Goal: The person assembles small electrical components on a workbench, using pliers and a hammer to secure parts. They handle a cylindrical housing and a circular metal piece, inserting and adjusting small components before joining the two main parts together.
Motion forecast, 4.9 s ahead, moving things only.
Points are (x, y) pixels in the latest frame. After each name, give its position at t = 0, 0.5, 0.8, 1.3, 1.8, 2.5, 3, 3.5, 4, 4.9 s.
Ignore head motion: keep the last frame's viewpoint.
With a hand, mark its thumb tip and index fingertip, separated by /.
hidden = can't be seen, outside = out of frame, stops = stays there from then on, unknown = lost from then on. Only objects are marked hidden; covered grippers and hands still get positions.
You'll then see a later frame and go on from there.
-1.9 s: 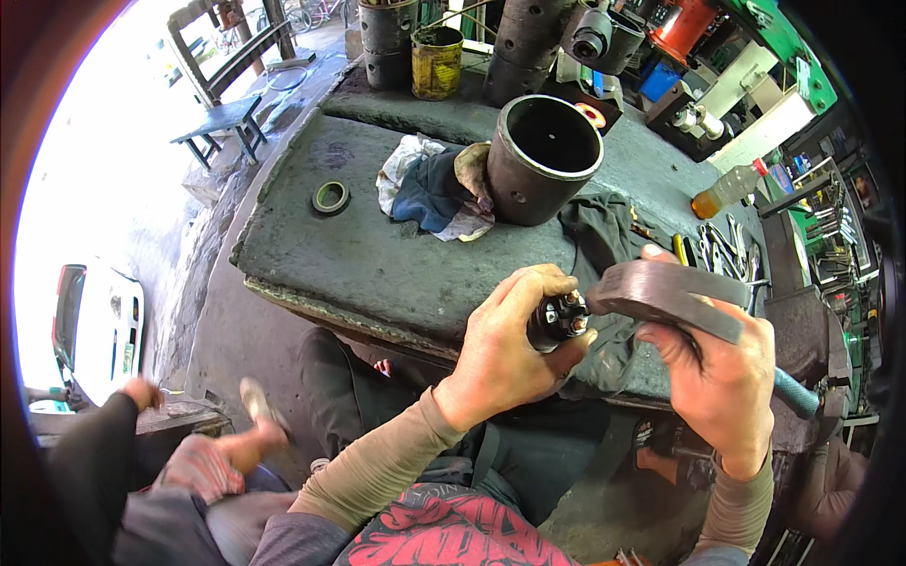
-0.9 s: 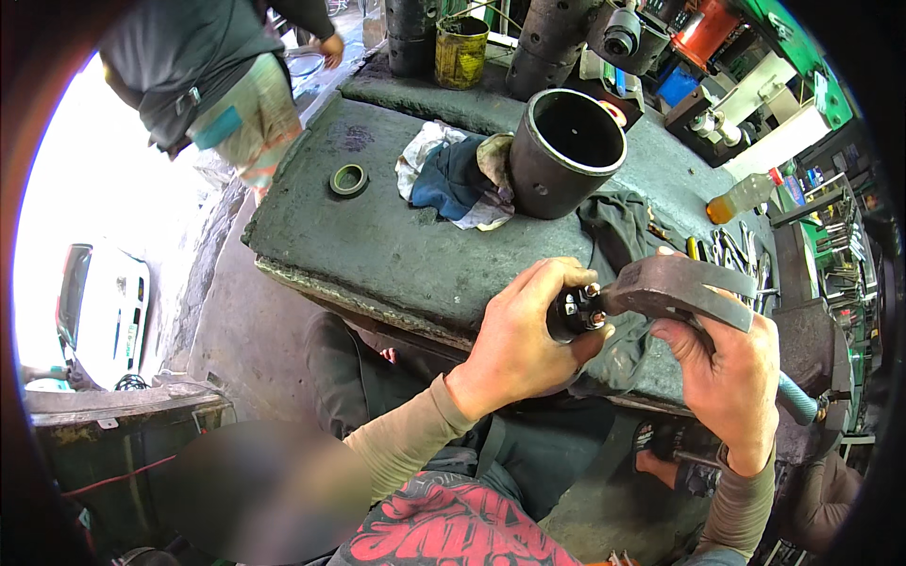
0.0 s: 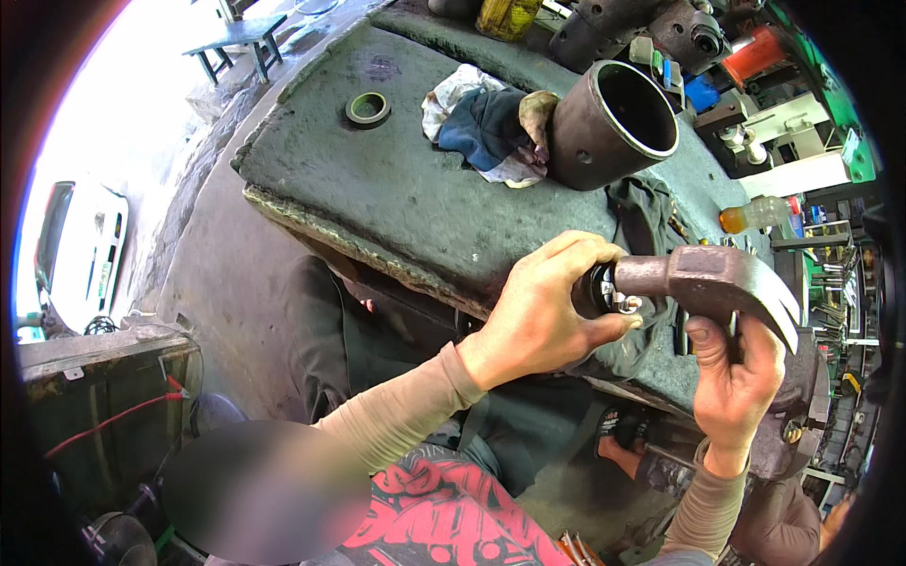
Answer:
claw hammer with blue grip: (719, 291) (714, 288) (706, 289) (713, 287) (720, 291) (736, 361) (723, 294) (717, 301) stops
black solenoid cap with copper terminals: (612, 290) (610, 289) (608, 290) (610, 286) (611, 287) (621, 287) (618, 287) (602, 293) (588, 291) (575, 280)
left hand: (621, 320)/(620, 258) (621, 318)/(619, 255) (621, 320)/(618, 256) (619, 319)/(618, 257) (623, 316)/(616, 257) (616, 323)/(606, 242) (612, 338)/(600, 214) (599, 346)/(613, 241) (591, 340)/(591, 240) (603, 329)/(587, 238)
right hand: (678, 320)/(696, 281) (674, 316)/(693, 277) (675, 316)/(692, 277) (680, 317)/(698, 278) (690, 323)/(708, 284) (719, 364)/(721, 355) (724, 303)/(734, 257) (705, 298)/(722, 273) (589, 322)/(610, 279) (545, 325)/(596, 271)

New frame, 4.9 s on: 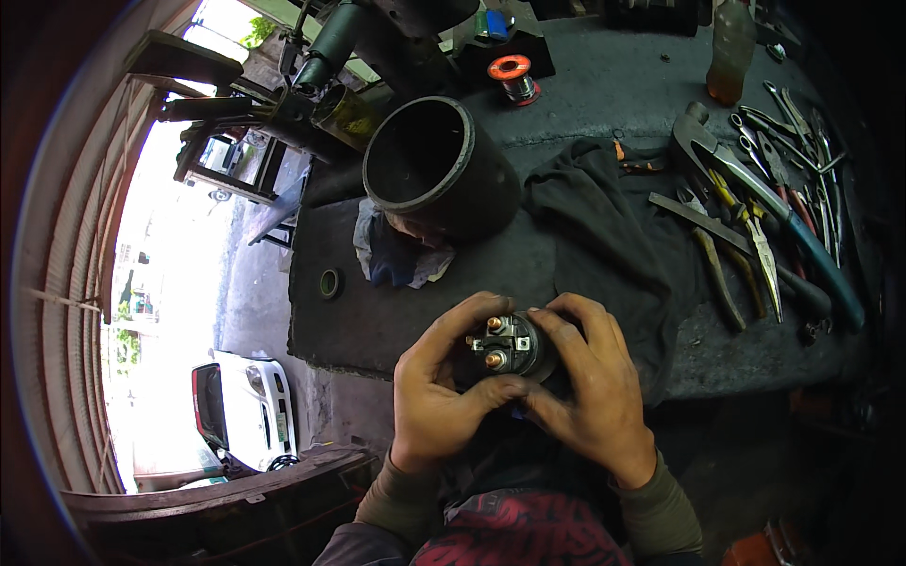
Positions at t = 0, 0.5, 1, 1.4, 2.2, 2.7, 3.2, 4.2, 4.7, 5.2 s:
left hand: (526, 391)/(491, 297) (504, 376)/(513, 293) (506, 372)/(516, 286) (507, 383)/(515, 286) (512, 378)/(517, 284) (497, 375)/(505, 285) (494, 370)/(498, 283) (502, 371)/(508, 289) stops
right hand: (518, 387)/(536, 314) (524, 379)/(540, 314) (523, 378)/(539, 307) (519, 380)/(536, 310) (522, 379)/(542, 311) (513, 378)/(533, 305) (512, 374)/(528, 304) (820, 223)/(821, 217) (815, 210)/(820, 208) (812, 211)/(818, 208)

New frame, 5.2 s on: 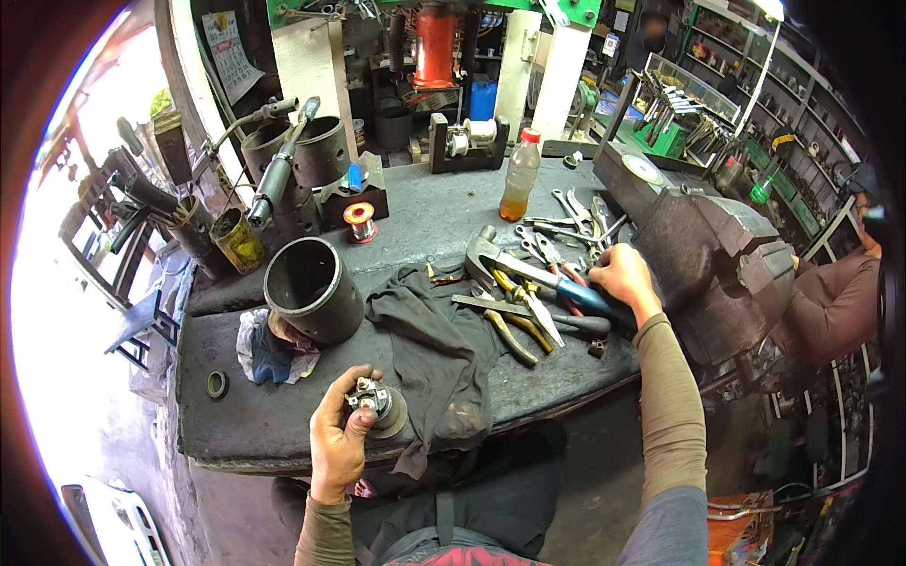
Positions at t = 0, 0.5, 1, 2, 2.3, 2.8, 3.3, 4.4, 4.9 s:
red-handled combination pliers: (558, 265) (558, 265) (558, 265) (558, 265) (563, 265) (654, 201) (471, 348) (379, 413) (384, 421)
small steel punch: hidden (573, 293) (435, 456) (385, 374) (386, 375) (390, 378) (391, 378) (394, 386) (397, 392)
left hand: (376, 414)/(366, 367) (376, 410)/(363, 364) (413, 471)/(439, 456) (383, 387)/(390, 370) (382, 387)/(392, 373) (386, 390)/(393, 378) (384, 387)/(394, 383) (382, 387)/(392, 383) (387, 400)/(397, 383)
right hand: (594, 271)/(602, 267) (578, 280)/(570, 286) (442, 434)/(425, 440) (586, 274)/(592, 263) (580, 264)/(587, 254) (665, 200)/(654, 201) (532, 355)/(526, 335) (487, 388)/(420, 329) (485, 393)/(418, 345)

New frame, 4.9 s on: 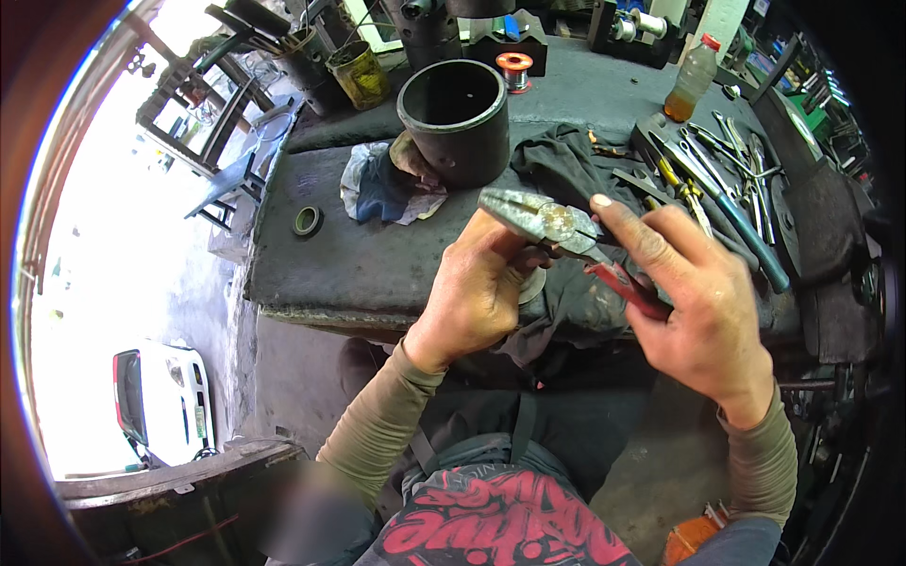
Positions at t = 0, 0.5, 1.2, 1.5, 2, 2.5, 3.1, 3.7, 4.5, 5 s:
cylindrical solenoid housing: (531, 286) (531, 286) (531, 286) (531, 286) (531, 286) (531, 286) (531, 286) (531, 286) (549, 279) (522, 281)
red-handled combination pliers: (589, 255) (705, 220) (593, 159) (506, 178) (514, 184) (659, 165) (580, 230) (577, 239) (681, 193) (681, 193)
small steel punch: (544, 252) (484, 188) (504, 205) (513, 205) (512, 203) (550, 218) (538, 240) (535, 248) (512, 259) (429, 220)
left hand: (526, 259)/(548, 240) (486, 189)/(504, 189) (492, 212)/(502, 200) (488, 214)/(499, 200) (489, 211)/(499, 198) (516, 225)/(530, 207) (534, 248)/(540, 237) (529, 258)/(539, 245) (532, 255)/(533, 257) (435, 237)/(431, 224)
right hand: (649, 280)/(606, 189) (689, 295)/(704, 215) (661, 237)/(618, 117) (616, 207)/(520, 118) (614, 210)/(520, 120) (677, 245)/(657, 128) (656, 267)/(595, 163) (645, 259)/(590, 173) (508, 301)/(521, 224) (499, 310)/(512, 236)

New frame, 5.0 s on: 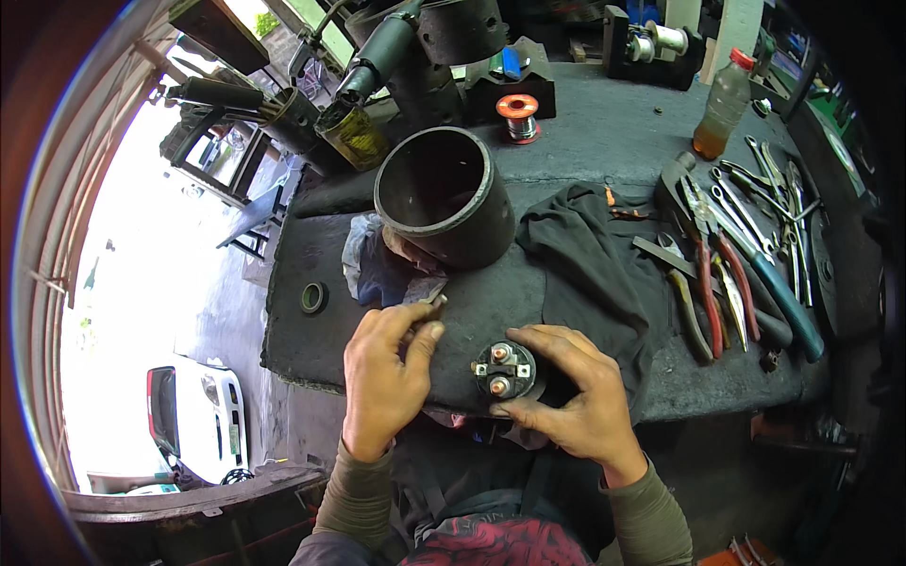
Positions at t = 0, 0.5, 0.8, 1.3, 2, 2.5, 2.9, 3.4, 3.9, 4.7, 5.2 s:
cylindrical solenoid housing: (524, 379) (522, 378) (514, 378) (509, 375) (506, 393) (526, 413) (525, 409) (530, 412) (530, 411) (512, 393) (538, 381)
red-handled combination pliers: (712, 255) (712, 255) (712, 255) (712, 255) (712, 246) (744, 272) (570, 407) (572, 408) (563, 403) (661, 282) (652, 286)
small steel punch: (429, 308) (448, 306) stops
left hand: (435, 328)/(432, 313) (536, 418)/(493, 351) (522, 422)/(496, 361) (512, 416)/(492, 355) (515, 403)/(499, 336) (527, 405)/(516, 347) (530, 409)/(518, 349) (536, 412)/(516, 350) (533, 409)/(518, 347) (540, 422)/(531, 334) (549, 395)/(530, 325)
right hand: (497, 413)/(513, 333) (511, 420)/(516, 343) (510, 421)/(520, 355) (504, 423)/(528, 364) (710, 302)/(731, 259) (750, 309)/(730, 310) (562, 472)/(568, 432) (561, 468)/(567, 436) (571, 458)/(575, 445) (664, 322)/(682, 296) (496, 394)/(544, 343)

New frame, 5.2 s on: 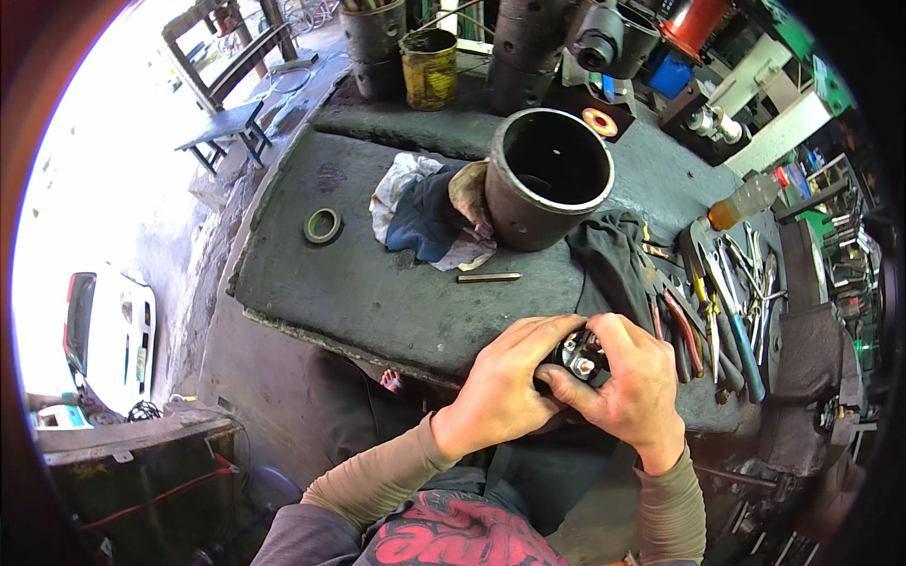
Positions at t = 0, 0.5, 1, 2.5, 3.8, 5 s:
cylindrical solenoid housing: (555, 371) (565, 373) (564, 375) (565, 374) (568, 355) (558, 358)
black solenoid cap with copper terminals: (582, 355) (596, 355) (595, 353) (604, 356) (651, 337) (658, 353)
left hand: (567, 386)/(575, 319) (576, 386)/(585, 321) (577, 385)/(585, 319) (578, 383)/(590, 322) (587, 382)/(580, 316) (575, 389)/(564, 320)
right hand: (535, 377)/(588, 339) (546, 373)/(594, 332) (550, 370)/(592, 333) (558, 364)/(604, 329) (681, 298)/(624, 338) (686, 321)/(637, 348)

